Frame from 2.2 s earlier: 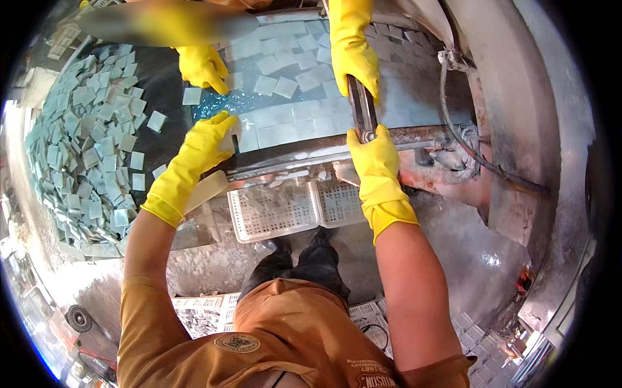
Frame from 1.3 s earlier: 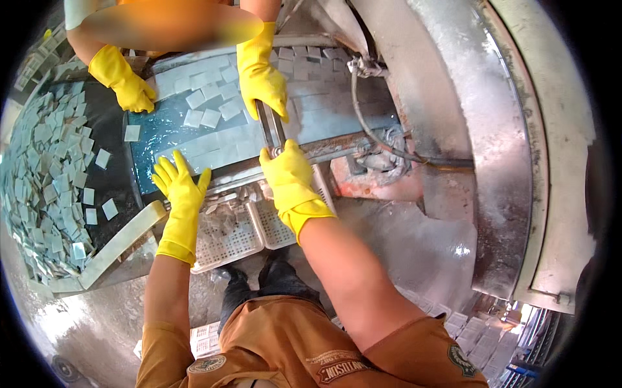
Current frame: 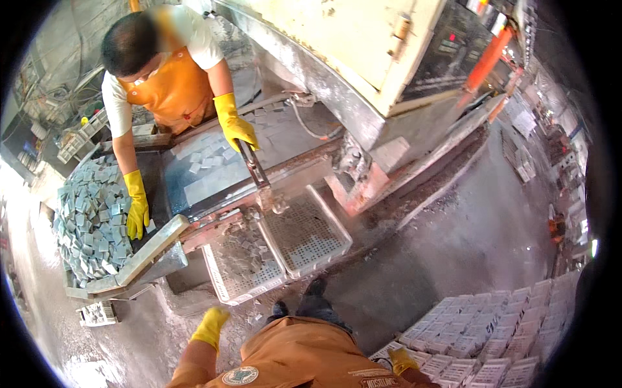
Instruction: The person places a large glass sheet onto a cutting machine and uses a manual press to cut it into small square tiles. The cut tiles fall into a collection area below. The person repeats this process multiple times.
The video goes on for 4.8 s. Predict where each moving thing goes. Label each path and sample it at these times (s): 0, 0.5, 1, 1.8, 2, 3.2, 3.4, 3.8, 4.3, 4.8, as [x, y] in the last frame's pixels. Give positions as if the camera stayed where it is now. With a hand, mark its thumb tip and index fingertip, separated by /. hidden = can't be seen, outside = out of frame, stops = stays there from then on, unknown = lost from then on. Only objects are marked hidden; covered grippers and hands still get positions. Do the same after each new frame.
left hand: [227, 314]/[222, 313] [276, 283]/[271, 285] [465, 268]/[463, 269] [451, 135]/[446, 124] [435, 140]/[425, 134] [409, 150]/[399, 151] [409, 154]/[399, 156] [407, 157]/[399, 158] [400, 158]/[392, 159] [397, 160]/[390, 160]
right hand: [382, 350]/[388, 353] [372, 338]/[374, 343] [459, 270]/[450, 270] [464, 257]/[461, 263] [472, 234]/[471, 239] [455, 122]/[453, 120] [455, 124]/[453, 123] [453, 127]/[452, 124] [453, 126]/[451, 124] [455, 118]/[454, 117]

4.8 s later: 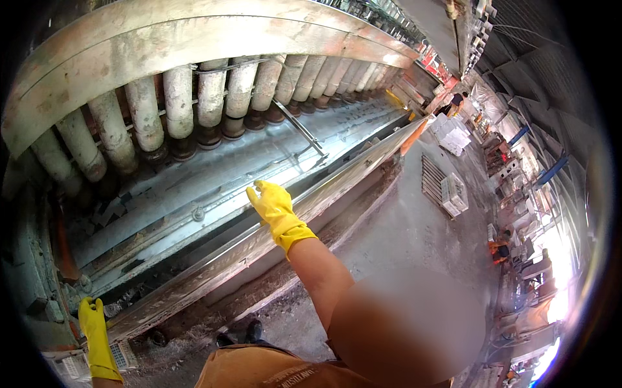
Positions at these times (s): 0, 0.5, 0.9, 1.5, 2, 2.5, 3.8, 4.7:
left hand: [95, 301]/[88, 301] [84, 289]/[77, 285] [77, 280]/[70, 274] [185, 234]/[168, 212] [218, 203]/[201, 186] [198, 218]/[181, 195] [255, 168]/[239, 169] [238, 189]/[222, 193]
right hand: [247, 189]/[256, 182] [247, 173]/[257, 169] [265, 162]/[280, 160] [245, 149]/[256, 148] [221, 175]/[226, 160] [308, 134]/[313, 123] [363, 123]/[365, 118] [362, 128]/[365, 126]

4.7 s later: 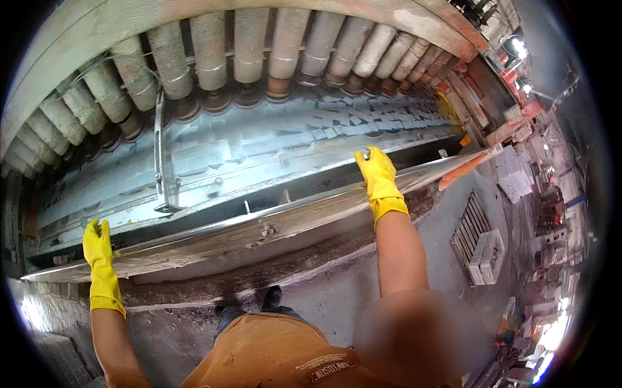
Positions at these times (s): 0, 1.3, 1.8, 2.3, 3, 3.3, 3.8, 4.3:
left hand: [105, 223]/[97, 221] [106, 213]/[96, 211] [119, 206]/[109, 204] outside outside [114, 386]/[112, 384] [64, 331]/[60, 325] [32, 256]/[30, 253]
right hand: [358, 154]/[371, 149] [332, 158]/[345, 143] [198, 191]/[208, 174] [206, 162]/[218, 155] [186, 156]/[193, 151] [134, 182]/[137, 174] [81, 230]/[90, 228] [97, 217]/[117, 212]

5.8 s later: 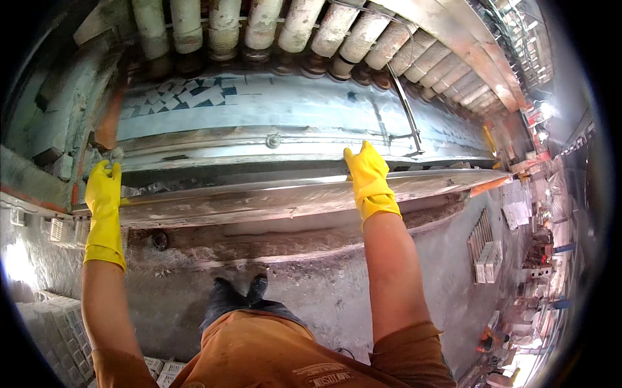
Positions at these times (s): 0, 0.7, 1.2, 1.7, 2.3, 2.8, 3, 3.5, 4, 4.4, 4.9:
left hand: [115, 165]/[104, 162] [118, 162]/[108, 162] [117, 160]/[106, 160] [115, 157]/[105, 157] [97, 131]/[89, 129] [107, 111]/[101, 114] [99, 128]/[94, 123] [126, 348]/[116, 339] [107, 357]/[108, 358] [80, 342]/[83, 346] [28, 295]/[28, 294]
right hand: [347, 149]/[363, 148] [344, 151]/[359, 146] [342, 148]/[356, 144] [337, 142]/[351, 140] [315, 110]/[322, 118] [178, 113]/[190, 115] [152, 124]/[161, 127] [186, 114]/[207, 101] [193, 169]/[221, 166] [70, 230]/[77, 215] [29, 153]/[43, 141]

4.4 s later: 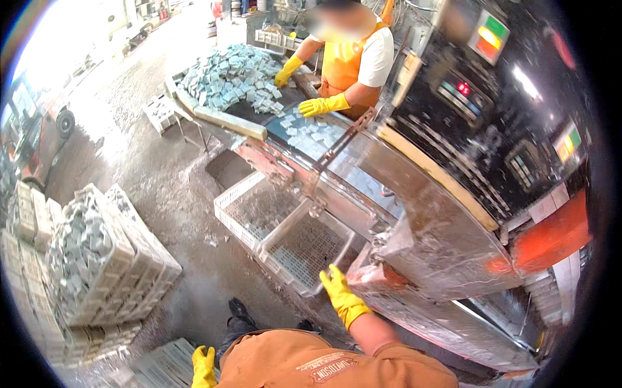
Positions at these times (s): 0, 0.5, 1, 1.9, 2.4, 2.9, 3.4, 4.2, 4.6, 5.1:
small square glass tile: hidden hidden hidden [297, 137] [276, 144] [289, 149] [294, 149] hidden hidden hidden
small square glass tile: hidden hidden hidden hidden [297, 103] [297, 103] [297, 103] [305, 121] hidden hidden
left hand: [213, 346]/[204, 344] [169, 254]/[164, 247] [207, 197]/[204, 190] [291, 137]/[296, 132] [269, 143]/[271, 142] [285, 147]/[292, 144] [283, 158]/[289, 153] [299, 152]/[305, 137] [300, 151]/[305, 136] [288, 147]/[295, 134]
right hand: [322, 274]/[333, 266] [322, 162]/[341, 169] [330, 171]/[337, 176] [329, 176]/[340, 185] stops

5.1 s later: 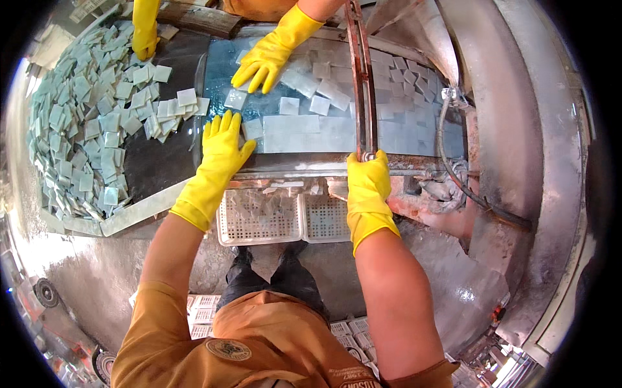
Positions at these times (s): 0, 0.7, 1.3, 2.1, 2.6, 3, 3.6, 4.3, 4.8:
small square glass tile: hidden hidden [244, 122] [268, 125] stops
small square glass tile: hidden hidden hidden [210, 125] [210, 125] [218, 130] [238, 141] [250, 144] [252, 146]
left hand: [254, 143]/[244, 114] [267, 155]/[257, 129] [237, 127]/[240, 117] [139, 141]/[126, 123] [187, 124]/[171, 105] [211, 140]/[212, 110] [235, 146]/[239, 115] [244, 153]/[246, 125] [245, 134]/[240, 109]

